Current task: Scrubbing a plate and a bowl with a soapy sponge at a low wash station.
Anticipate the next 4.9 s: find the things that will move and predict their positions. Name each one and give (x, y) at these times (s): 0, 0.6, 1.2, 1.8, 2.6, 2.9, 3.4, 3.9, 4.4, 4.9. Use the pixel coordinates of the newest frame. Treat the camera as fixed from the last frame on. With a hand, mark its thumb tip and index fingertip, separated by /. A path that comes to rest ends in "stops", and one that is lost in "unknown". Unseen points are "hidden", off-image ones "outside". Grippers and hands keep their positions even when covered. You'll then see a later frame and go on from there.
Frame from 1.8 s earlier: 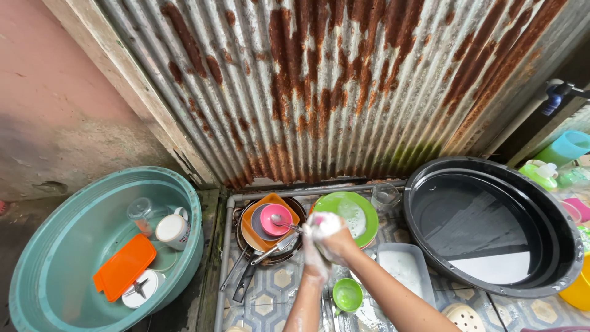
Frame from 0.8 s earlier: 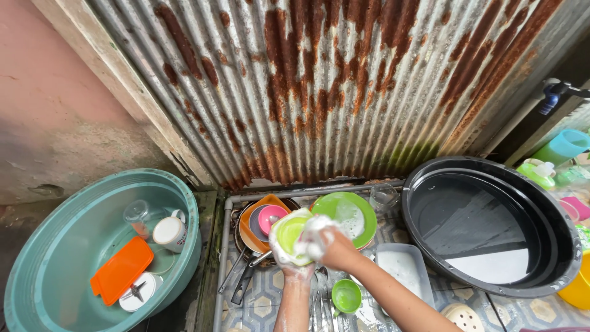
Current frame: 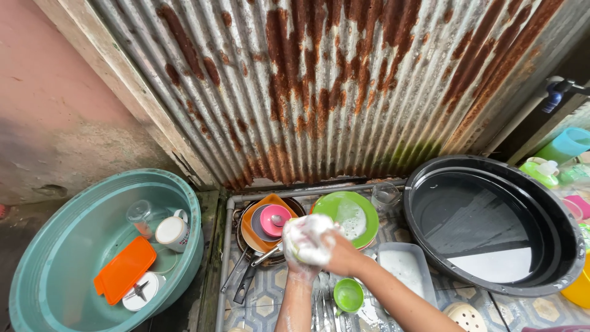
square light green bowl: (302, 240) (305, 230) (301, 243) (302, 243) (328, 231) (323, 225) (322, 225) (322, 228) (325, 229) (338, 235)
soapy pink sponge: (315, 236) (311, 238) (313, 227) (315, 227) (347, 220) (350, 208) (324, 211) (325, 215) (330, 206) (339, 204)
left hand: (285, 225)/(307, 214) (286, 222)/(313, 211) (282, 223)/(306, 208) (280, 225)/(301, 209) (321, 238)/(322, 217) (323, 237)/(322, 210) (334, 242)/(334, 219) (334, 241)/(335, 215) (338, 242)/(332, 214) (355, 256)/(353, 240)
right hand: (298, 253)/(299, 236) (301, 248)/(298, 235) (304, 250)/(303, 237) (307, 250)/(295, 236) (328, 221)/(322, 210) (335, 216)/(334, 200) (318, 235)/(311, 216) (318, 230)/(316, 214) (327, 222)/(319, 208) (323, 207)/(332, 209)

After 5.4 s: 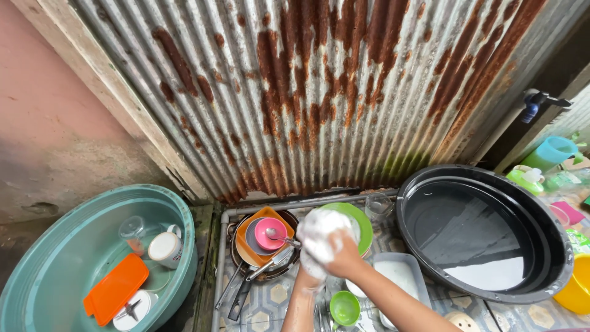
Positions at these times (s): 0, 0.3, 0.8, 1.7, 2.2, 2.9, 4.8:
square light green bowl: (323, 242) (324, 236) (324, 237) (325, 235) (330, 237) (306, 243) (287, 288)
soapy pink sponge: (323, 232) (328, 218) (327, 219) (342, 211) (347, 214) (316, 230) (388, 255)
left hand: (328, 241)/(325, 221) (334, 248)/(333, 226) (335, 248)/(326, 225) (329, 240)/(326, 220) (317, 239)/(314, 224) (286, 233)/(301, 218) (273, 287)/(273, 278)
right hand: (310, 248)/(304, 232) (325, 242)/(323, 219) (322, 238)/(321, 223) (331, 220)/(324, 207) (327, 214)/(328, 214) (316, 264)/(310, 255) (380, 254)/(388, 258)

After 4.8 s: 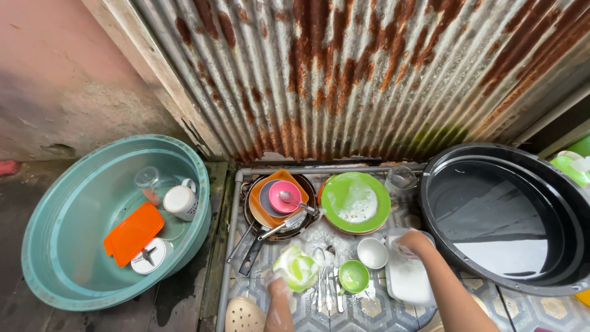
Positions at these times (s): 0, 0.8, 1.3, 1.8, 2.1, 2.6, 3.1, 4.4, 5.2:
square light green bowl: (297, 268) (294, 288) stops
soapy pink sponge: (405, 248) (406, 255) (406, 258) (373, 196) (379, 197) (362, 219) (360, 214) (367, 211) (353, 227)
metal spoon: (297, 203) (278, 179) (282, 176) (366, 229) (381, 244) (368, 266) (368, 261) (383, 266) (350, 257)
left hand: (284, 266)/(284, 258) (288, 208)/(291, 208) (286, 218)/(283, 215) (368, 235)/(373, 230) (365, 233)/(370, 230) (351, 236)/(365, 237) (357, 237)/(367, 238) (355, 241)/(362, 245) (335, 224)/(343, 225)

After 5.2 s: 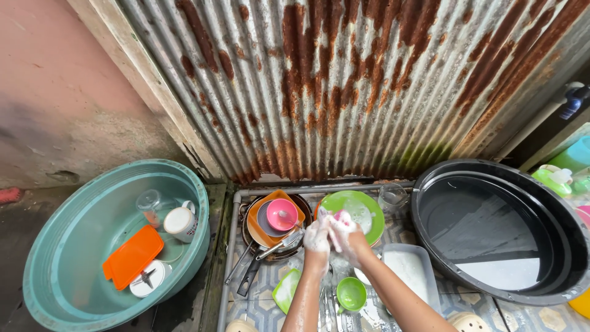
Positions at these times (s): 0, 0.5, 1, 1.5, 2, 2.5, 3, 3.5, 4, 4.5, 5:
soapy pink sponge: (341, 224) (332, 233) (335, 239) (331, 236) (337, 233) (348, 209) (349, 213) (362, 197) (349, 211) (359, 204) (364, 198)
metal spoon: (323, 218) (314, 227) (312, 233) (310, 220) (291, 217) (340, 222) (340, 226) (348, 218) (340, 225) (347, 224) (346, 219)
left hand: (324, 221)/(331, 222) (311, 220)/(314, 228) (301, 219)/(306, 222) (312, 223)/(321, 225) (294, 217)/(299, 224) (346, 233)/(351, 230) (343, 237)/(350, 234) (348, 239)/(353, 240) (344, 236)/(352, 235) (346, 239)/(353, 239) (346, 239)/(348, 243)
right hand: (329, 221)/(328, 222) (319, 231)/(322, 235) (320, 241)/(323, 245) (318, 238)/(321, 241) (325, 233)/(323, 236) (341, 204)/(333, 209) (337, 207)/(336, 207) (344, 196)/(341, 201) (339, 204)/(337, 207) (345, 200)/(344, 203) (345, 196)/(346, 199)

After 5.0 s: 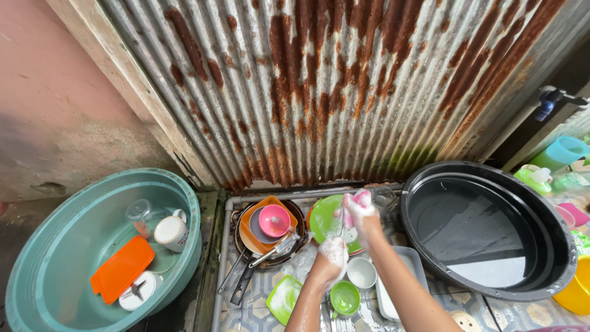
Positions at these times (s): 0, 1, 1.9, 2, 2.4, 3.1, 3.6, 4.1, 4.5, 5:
soapy pink sponge: (360, 203) (333, 229) (329, 240) (330, 239) (330, 238) (328, 252) (337, 220) (347, 214) (353, 208) (350, 208)
metal spoon: (342, 224) (319, 230) (309, 231) (309, 227) (310, 227) (298, 237) (327, 227) (341, 230) stops
left hand: (343, 244)/(345, 249) (319, 228)/(323, 229) (300, 222)/(303, 225) (302, 221)/(306, 224) (310, 226)/(313, 226) (284, 221)/(288, 223) (328, 221)/(333, 223) (347, 240)/(351, 238) (347, 243)/(352, 245) (342, 243)/(348, 247)
right hand: (341, 202)/(342, 205) (323, 230)/(323, 233) (315, 243)/(320, 251) (315, 241)/(319, 249) (315, 241)/(314, 246) (314, 260)/(321, 262) (329, 217)/(322, 213) (337, 211)/(337, 209) (338, 205)/(339, 206) (338, 203)/(339, 205)

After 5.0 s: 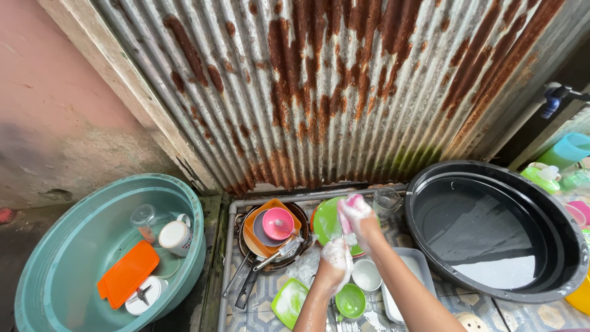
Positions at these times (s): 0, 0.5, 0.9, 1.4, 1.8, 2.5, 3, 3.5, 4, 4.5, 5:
soapy pink sponge: (352, 209) (347, 217) (349, 216) (359, 207) (354, 209) (360, 204) (344, 222) (331, 235) (331, 244) (388, 265) (401, 273)
metal spoon: (343, 232) (340, 234) (341, 233) (345, 228) (343, 232) (348, 229) (330, 235) (312, 227) (310, 239) (319, 287) hidden
left hand: (345, 245)/(351, 249) (344, 245)/(351, 248) (346, 246)/(351, 251) (347, 248)/(352, 254) (346, 248)/(353, 251) (349, 245)/(355, 252) (331, 235)/(337, 242) (313, 225)/(318, 226) (302, 226)/(307, 227) (310, 255)/(308, 251) (296, 234)/(294, 236)
right hand: (340, 205)/(341, 207) (338, 209)/(339, 211) (341, 208)/(342, 210) (347, 202)/(346, 208) (342, 204)/(343, 207) (347, 199)/(347, 206) (333, 217)/(333, 223) (318, 238)/(317, 237) (317, 250)/(320, 248) (372, 254)/(384, 271) (389, 301)/(395, 307)

